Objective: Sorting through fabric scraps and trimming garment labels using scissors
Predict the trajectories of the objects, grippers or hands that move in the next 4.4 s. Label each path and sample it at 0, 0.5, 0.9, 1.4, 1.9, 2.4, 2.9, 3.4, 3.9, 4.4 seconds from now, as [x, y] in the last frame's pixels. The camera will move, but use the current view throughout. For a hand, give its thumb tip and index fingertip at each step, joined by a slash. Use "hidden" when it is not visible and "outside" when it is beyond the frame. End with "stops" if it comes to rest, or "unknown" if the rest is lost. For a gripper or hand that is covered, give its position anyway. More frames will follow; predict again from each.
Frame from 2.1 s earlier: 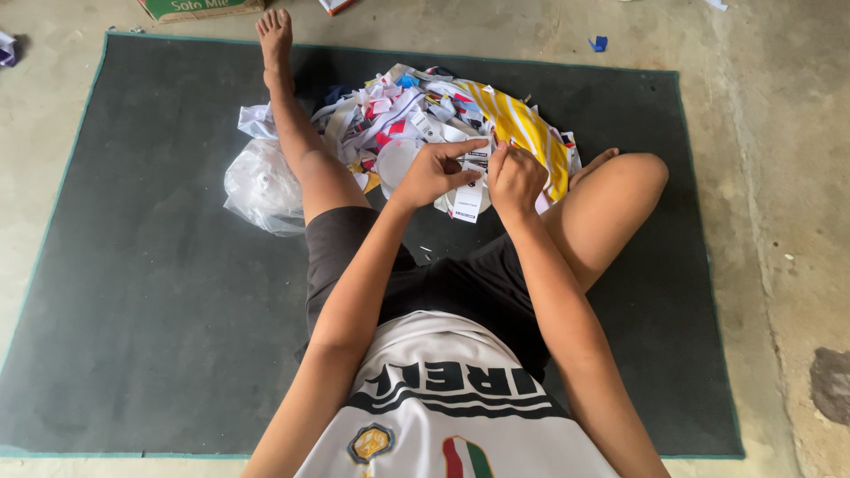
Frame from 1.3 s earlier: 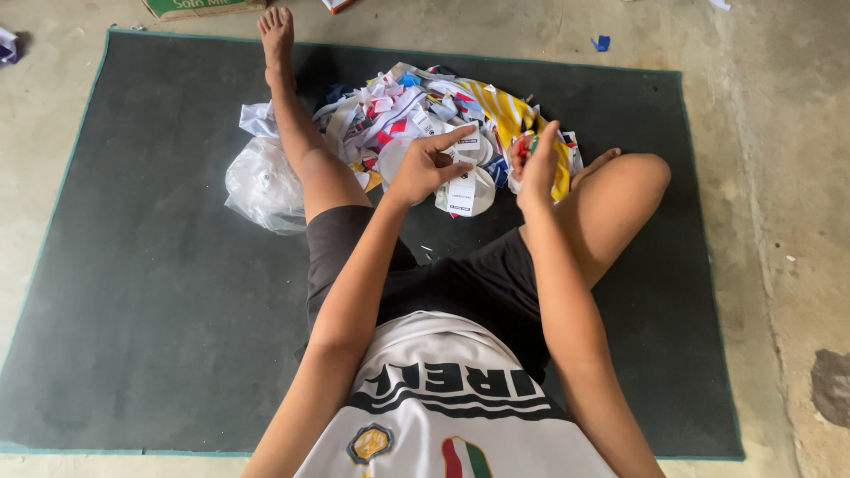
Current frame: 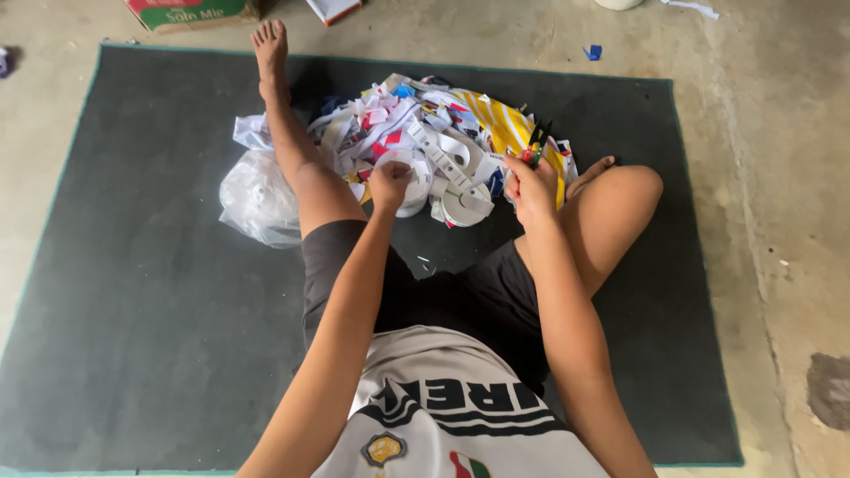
red-handled thread snips: [535, 145] [525, 146] [504, 160] [478, 173] [488, 167] [489, 167] [505, 159] [509, 161] [496, 166] [496, 169]
white printed label strip: [491, 165] [483, 172] [483, 191] [443, 163] [456, 167] [455, 171] [449, 167] [457, 178] [461, 182] [464, 189]
left hand: [409, 175]/[407, 167] [431, 163]/[431, 143] [486, 192]/[486, 165] [413, 142]/[411, 123] [442, 152]/[437, 128] [450, 159]/[448, 140] [439, 160]/[437, 124] [459, 173]/[455, 137] [468, 182]/[469, 145] [473, 186]/[474, 147]
right hand: [504, 154]/[518, 158] [499, 154]/[512, 156] [483, 170]/[494, 170] [463, 191]/[470, 184] [469, 183]/[478, 177] [468, 184]/[476, 178] [530, 134]/[490, 159] [518, 140]/[497, 173] [514, 147]/[510, 170] [509, 150]/[504, 175]

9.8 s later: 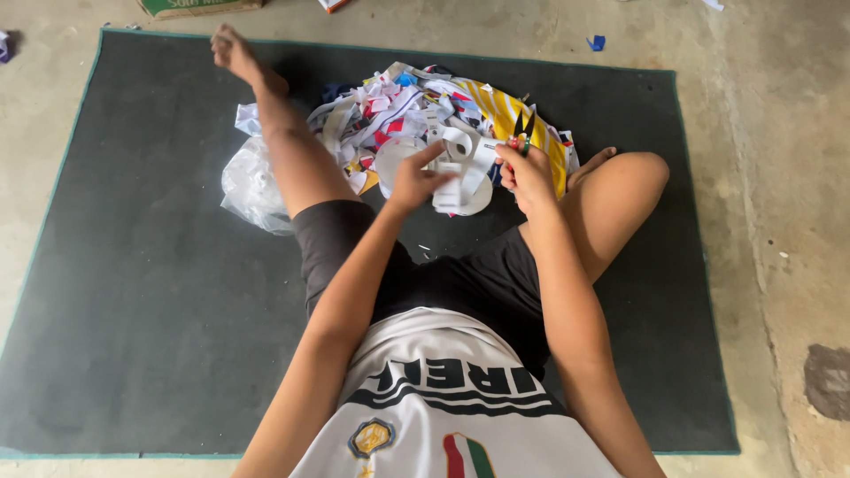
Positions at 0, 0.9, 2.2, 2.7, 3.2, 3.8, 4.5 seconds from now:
red-handled thread snips: [521, 134] [517, 138] [507, 155] [481, 173] [481, 182] [501, 153] [497, 160]
white printed label strip: [479, 162] [479, 160] [462, 158] [453, 167] [451, 175] stops
left hand: [454, 173]/[445, 142] [397, 142]/[392, 140] [466, 177]/[467, 130] [454, 166]/[457, 137] [460, 172]/[456, 130] [460, 171]/[461, 130] [463, 174]/[464, 132]
right hand: [497, 145]/[505, 149] [496, 145]/[506, 149] [497, 159]/[477, 165] [454, 176]/[461, 172] [457, 186]/[463, 185] [491, 156]/[484, 155] [510, 140]/[496, 173]

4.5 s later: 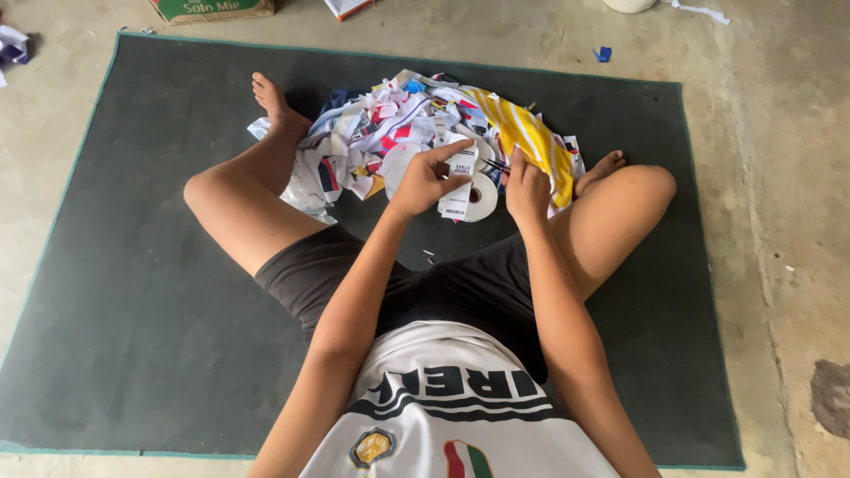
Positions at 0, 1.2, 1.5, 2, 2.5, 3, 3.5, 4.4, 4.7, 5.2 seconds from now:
right hand: [516, 148]/[502, 180] [509, 152]/[505, 177] [510, 153]/[506, 177] [510, 153]/[507, 177] [507, 151]/[505, 175] [507, 150]/[504, 173] [507, 150]/[504, 172] [506, 151]/[503, 175] [503, 151]/[500, 173] [525, 139]/[500, 160]

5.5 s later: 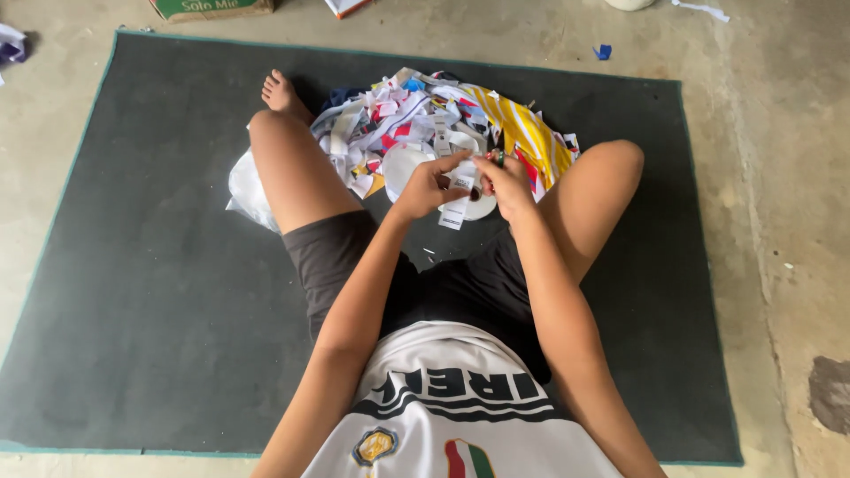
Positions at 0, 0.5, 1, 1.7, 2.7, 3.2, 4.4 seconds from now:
red-handled thread snips: [497, 161] [509, 145] [508, 146] [503, 152] [492, 191] [512, 170] [510, 156]
white printed label strip: [458, 191] [474, 169] [476, 167] [476, 167] [457, 173] [442, 154] [464, 177]
left hand: [468, 192]/[471, 146] [428, 195]/[433, 188] [424, 165]/[420, 153] [476, 172]/[463, 134] [459, 157]/[454, 121] [446, 149]/[434, 113] [475, 183]/[471, 126]
right hand: [474, 156]/[483, 168] [486, 148]/[495, 157] [487, 151]/[496, 161] [484, 159]/[490, 167] [469, 199]/[479, 200] [503, 169]/[505, 166] [528, 142]/[527, 156]

